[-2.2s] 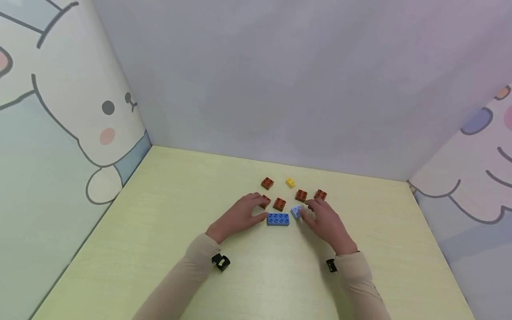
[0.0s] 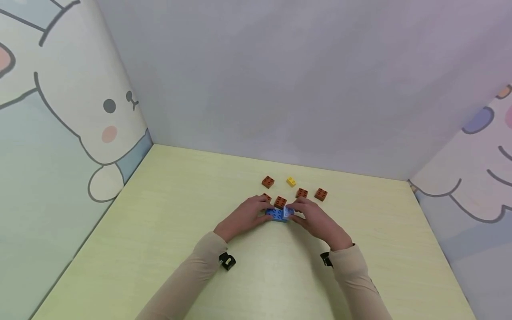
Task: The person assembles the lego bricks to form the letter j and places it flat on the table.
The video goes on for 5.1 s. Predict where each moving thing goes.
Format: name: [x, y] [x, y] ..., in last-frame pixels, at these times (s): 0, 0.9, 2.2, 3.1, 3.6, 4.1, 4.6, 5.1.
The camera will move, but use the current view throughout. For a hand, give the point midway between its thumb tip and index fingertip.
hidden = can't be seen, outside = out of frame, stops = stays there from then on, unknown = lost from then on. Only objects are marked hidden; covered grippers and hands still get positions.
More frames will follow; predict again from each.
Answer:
brown square lego brick: [265, 198] [265, 198] [265, 200] [267, 205] [267, 209] stops
left hand: [274, 217] [275, 217] [269, 203] [270, 209] [270, 214] [271, 215] [274, 217] [277, 216]
right hand: [288, 217] [286, 218] [286, 217] [286, 217] [286, 217] [287, 217] [286, 217] [287, 204]

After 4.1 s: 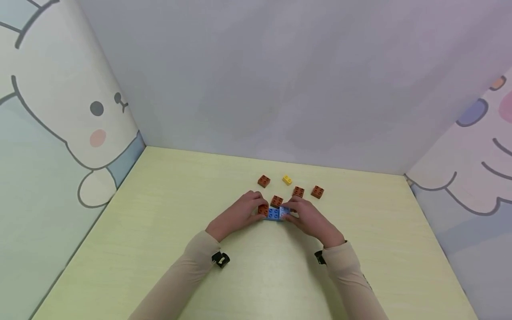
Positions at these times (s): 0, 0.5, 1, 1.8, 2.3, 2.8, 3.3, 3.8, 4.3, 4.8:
brown square lego brick: [277, 202] [277, 202] [277, 202] [278, 199] [283, 198] [287, 200] [288, 209] stops
left hand: [267, 215] [270, 216] [273, 216] [281, 217] stops
right hand: [283, 216] [282, 217] [282, 203] [279, 203] [284, 202] [289, 205] [291, 213] [288, 214] stops

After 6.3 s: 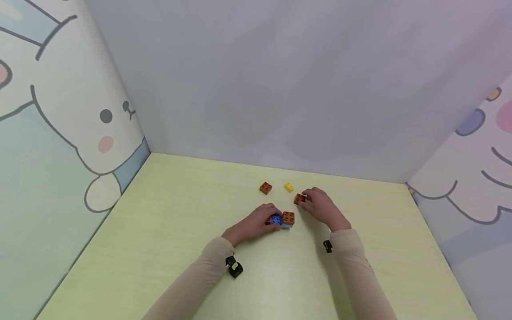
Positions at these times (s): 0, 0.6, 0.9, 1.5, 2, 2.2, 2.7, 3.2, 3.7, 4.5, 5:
brown square lego brick: [300, 199] [299, 201] [299, 201] [293, 204] [291, 212] stops
right hand: [302, 202] [301, 206] [302, 207] [295, 210] [291, 219] [291, 219] [290, 218] [289, 219] [289, 218] [301, 211] [316, 205]

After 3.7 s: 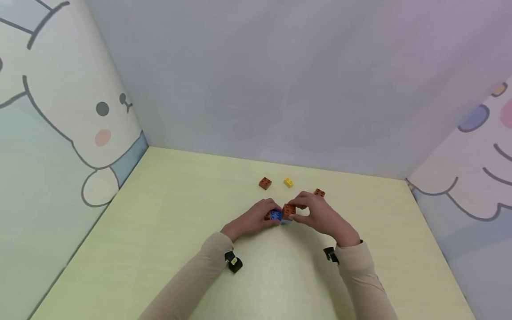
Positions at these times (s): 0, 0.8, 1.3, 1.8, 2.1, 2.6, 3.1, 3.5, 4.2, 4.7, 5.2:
brown square lego brick: [319, 194] [318, 195] [318, 195] [320, 195] [320, 195] [317, 196] [306, 197] [299, 202] [290, 210] stops
right hand: [289, 214] [301, 207] [316, 201] [323, 197] [322, 197] [319, 199] [308, 201] [300, 207] [291, 215] stops

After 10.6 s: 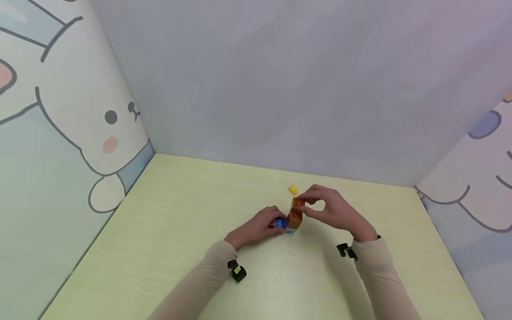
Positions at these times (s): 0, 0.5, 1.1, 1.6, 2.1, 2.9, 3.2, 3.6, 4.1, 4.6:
brown square lego brick: [294, 222] [294, 222] [294, 222] [294, 222] [295, 222] [295, 222] [295, 219] [294, 213] stops
brown square lego brick: [296, 217] [295, 218] [295, 217] [296, 217] [296, 217] [296, 217] [296, 213] [295, 206] stops
left hand: [287, 228] [287, 228] [287, 228] [287, 228] [287, 227] [272, 228] stops
right hand: [300, 208] [300, 215] [300, 216] [299, 217] [298, 217] [302, 221] [301, 214] [298, 205] [293, 205] [294, 204]

